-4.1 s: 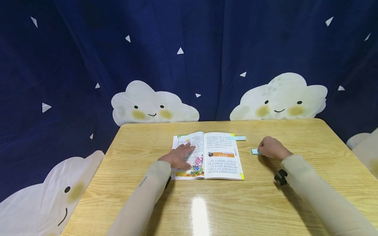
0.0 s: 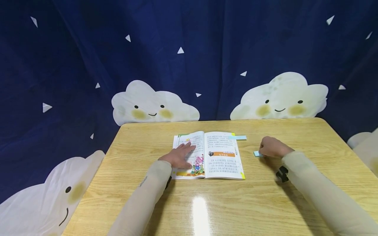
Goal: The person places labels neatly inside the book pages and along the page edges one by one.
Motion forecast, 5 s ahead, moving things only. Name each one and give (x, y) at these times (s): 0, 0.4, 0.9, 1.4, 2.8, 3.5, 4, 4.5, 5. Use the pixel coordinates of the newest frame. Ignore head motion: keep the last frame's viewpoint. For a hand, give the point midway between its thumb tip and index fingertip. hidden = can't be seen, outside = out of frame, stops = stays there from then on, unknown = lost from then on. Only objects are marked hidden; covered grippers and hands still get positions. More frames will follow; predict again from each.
light blue sticky label: hidden hidden hidden (254, 149) (234, 143) (232, 142) (231, 142) (234, 143) (235, 145)
right hand: (263, 154) (265, 153) (265, 153) (257, 148) (238, 142) (237, 144) (236, 145) (241, 142) (238, 146)

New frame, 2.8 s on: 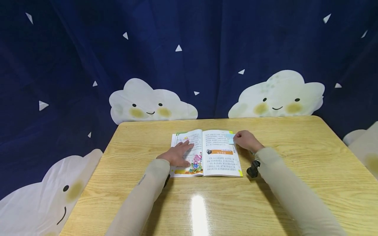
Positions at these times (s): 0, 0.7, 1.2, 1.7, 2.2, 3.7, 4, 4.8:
right hand: (236, 140) (235, 142) (234, 143) (239, 140) (236, 144) (268, 144) (266, 145) (263, 149)

